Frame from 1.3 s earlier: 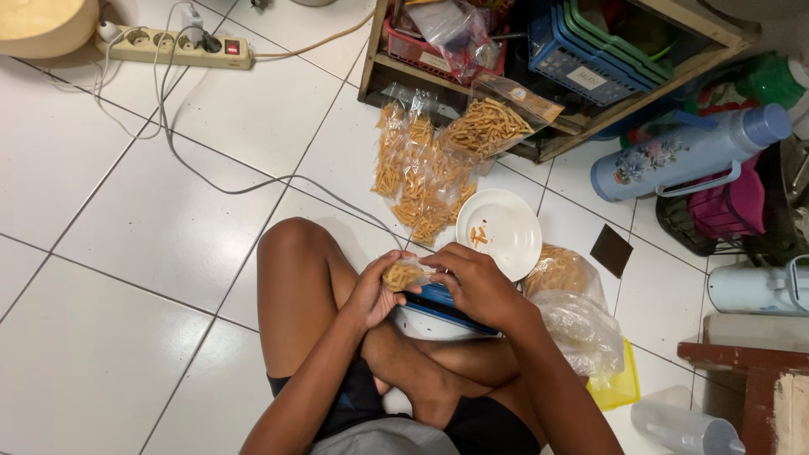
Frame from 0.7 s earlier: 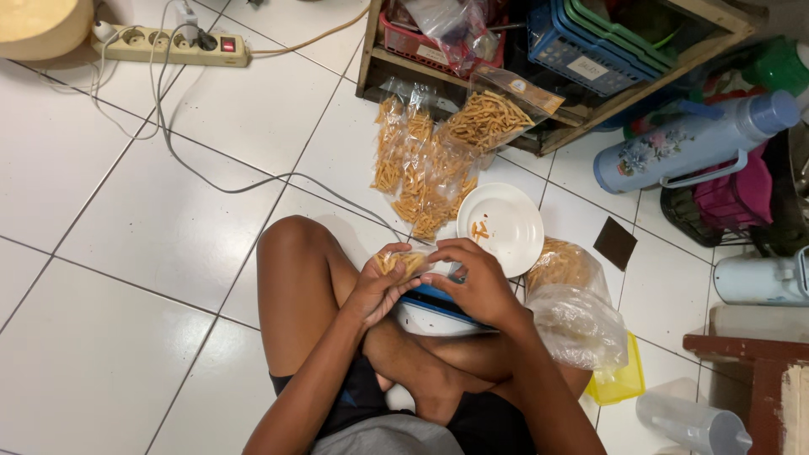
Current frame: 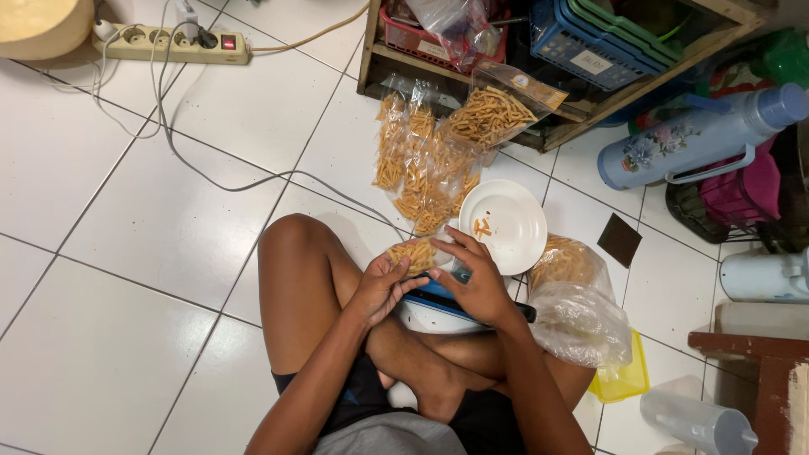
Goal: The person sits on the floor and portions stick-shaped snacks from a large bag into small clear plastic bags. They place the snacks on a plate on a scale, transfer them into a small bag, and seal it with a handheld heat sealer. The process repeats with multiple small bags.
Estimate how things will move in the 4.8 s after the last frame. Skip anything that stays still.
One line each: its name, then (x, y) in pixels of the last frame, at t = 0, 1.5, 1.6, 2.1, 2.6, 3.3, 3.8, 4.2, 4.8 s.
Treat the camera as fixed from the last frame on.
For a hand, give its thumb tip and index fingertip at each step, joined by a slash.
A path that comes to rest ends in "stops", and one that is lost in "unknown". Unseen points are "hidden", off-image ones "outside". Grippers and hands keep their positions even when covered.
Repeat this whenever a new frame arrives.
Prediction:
few leftover snack sticks: (483, 226) (482, 231) (481, 232) (501, 224) (456, 261) hidden hidden hidden hidden
left hand: (407, 257)/(416, 244) (406, 263)/(412, 247) (405, 263)/(411, 247) (405, 263)/(413, 247) (409, 264)/(418, 248) (419, 269)/(429, 256) (417, 269)/(428, 257) (416, 267)/(428, 256) (406, 260)/(421, 252)
right hand: (431, 271)/(431, 240) (484, 239)/(485, 233) (483, 241)/(485, 234) (499, 232)/(505, 225) (462, 270)/(462, 261) (451, 273)/(450, 264) (447, 266)/(445, 257) (445, 265)/(442, 255) (447, 259)/(442, 249)

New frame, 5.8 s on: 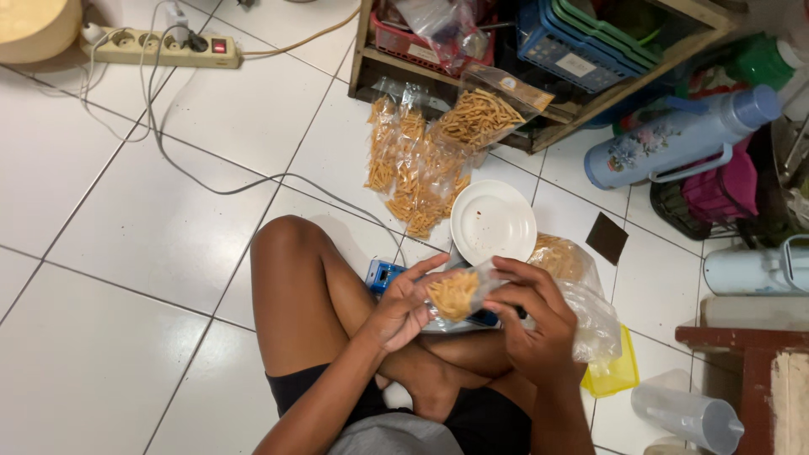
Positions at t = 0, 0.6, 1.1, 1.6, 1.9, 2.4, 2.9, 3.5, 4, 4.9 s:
small clear bag of snack sticks: (455, 293) (522, 325) (537, 361) (522, 397) (488, 395) (454, 364) (450, 346) (444, 324) stops
blue heat sealer: (392, 281) (392, 281) (392, 281) (392, 281) (392, 281) (392, 281) (392, 281) (392, 281) (422, 291) (426, 290)
left hand: (426, 292)/(448, 258) (526, 355)/(524, 327) (516, 372)/(524, 338) (500, 402)/(507, 369) (476, 381)/(474, 379) (452, 345)/(453, 343) (457, 336)/(451, 330) (443, 314)/(437, 314) (443, 310)/(438, 315) (452, 319)/(444, 315)
right hand: (493, 297)/(488, 299) (580, 326)/(567, 317) (549, 391)/(547, 349) (517, 415)/(510, 391) (492, 379)/(494, 379) (453, 347)/(457, 350) (454, 318)/(452, 325) (553, 309)/(533, 304) (494, 273)/(487, 303) (483, 274)/(483, 278)

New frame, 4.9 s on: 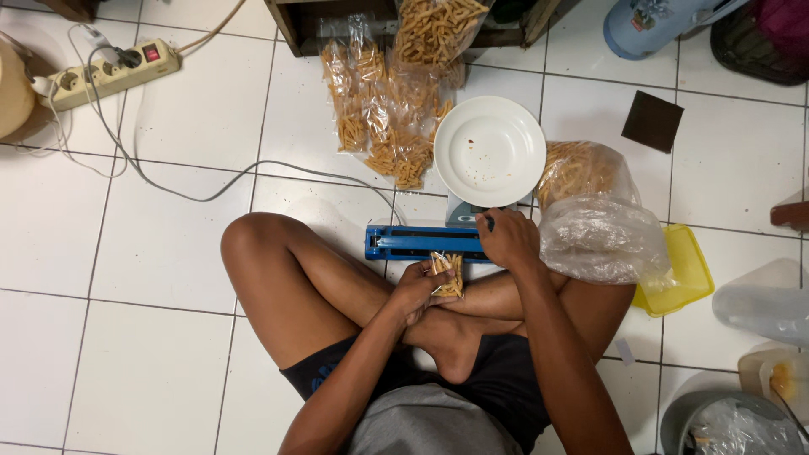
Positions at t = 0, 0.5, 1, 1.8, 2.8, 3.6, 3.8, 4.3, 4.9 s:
small clear bag of snack sticks: (446, 276) (447, 274) (424, 308) (359, 53) (373, 59) stops
left hand: (458, 271)/(453, 267) (456, 270)/(454, 264) (428, 315)/(433, 301) (373, 72)/(362, 52) (295, 167)/(311, 153) (344, 201)/(346, 193) stops
right hand: (480, 215)/(486, 218) (481, 215)/(483, 213) (563, 267)/(552, 246) (608, 326)/(561, 299) (596, 305)/(564, 315) (570, 229)/(570, 230) (566, 227)/(567, 228) (580, 245)/(583, 246) (590, 258)/(596, 260)

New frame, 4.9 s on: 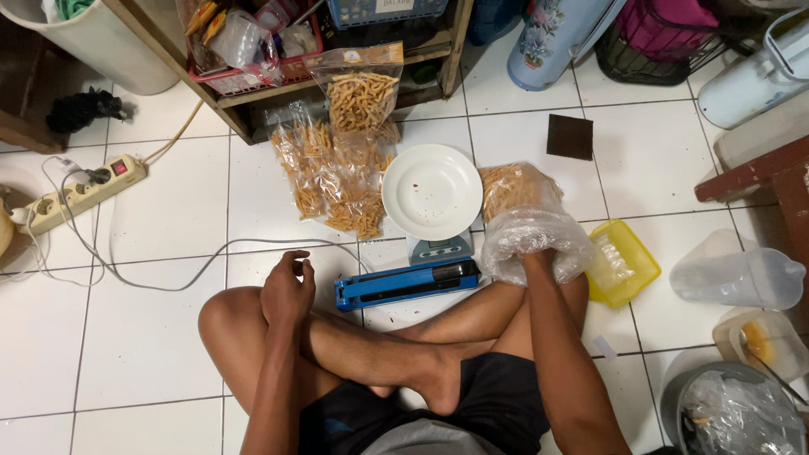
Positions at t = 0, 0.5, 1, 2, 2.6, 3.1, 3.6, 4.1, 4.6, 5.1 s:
handful of snack sticks: hidden hidden (516, 265) (548, 282) (436, 204) (426, 207) stops
right hand: (544, 269)/(550, 269) (525, 245)/(535, 245) (526, 257)/(535, 256) (555, 283)/(565, 291) (436, 201)/(444, 200) (434, 197)/(445, 199) (443, 188)/(446, 197) (454, 196)/(454, 207) (526, 266)/(534, 274) (500, 245)/(508, 249)

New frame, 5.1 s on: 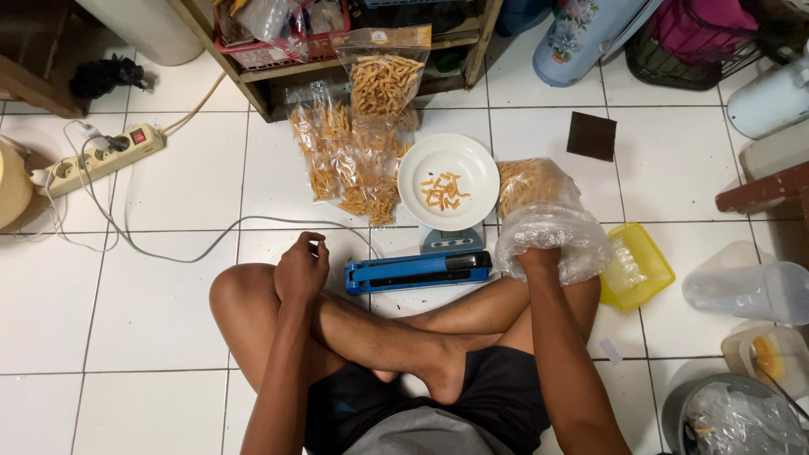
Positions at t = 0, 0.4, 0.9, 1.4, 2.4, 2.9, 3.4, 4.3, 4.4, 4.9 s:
pinch of snack sticks: hidden hidden hidden (538, 262) (546, 262) (557, 264) (460, 201) (450, 198) (450, 198) hidden
right hand: (514, 234)/(521, 239) (520, 231)/(529, 236) (540, 240)/(550, 245) (542, 254)/(548, 254) (550, 256)/(554, 254) (566, 270)/(569, 264) (460, 193)/(460, 190) (464, 196)/(466, 200) (463, 199)/(463, 199) (476, 190)/(476, 193)

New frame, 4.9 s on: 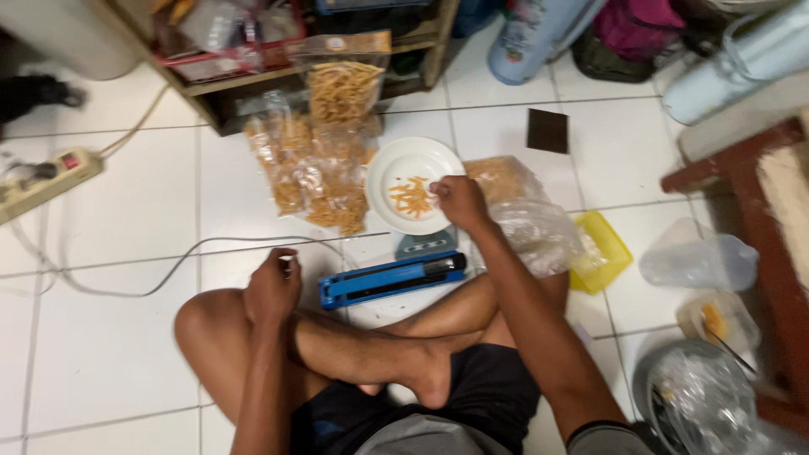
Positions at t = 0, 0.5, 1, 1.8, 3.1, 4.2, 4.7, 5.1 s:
empty small clear plastic bag: hidden (586, 244) (571, 232) (576, 235) (576, 239) (541, 288) (452, 325) (445, 329)
left hand: (293, 260)/(294, 255) (289, 263)/(288, 260) (289, 265)/(290, 264) (291, 265)/(293, 263) (291, 265)/(290, 262) (454, 337)/(460, 315) (441, 333)/(437, 333) (418, 321)/(424, 325)
right hand: (436, 189)/(436, 192) (611, 258)/(607, 247) (552, 239)/(574, 248) (562, 245)/(574, 249) (568, 252)/(571, 256) (552, 314)/(532, 322) (475, 310)/(469, 313) (473, 316)/(477, 313)

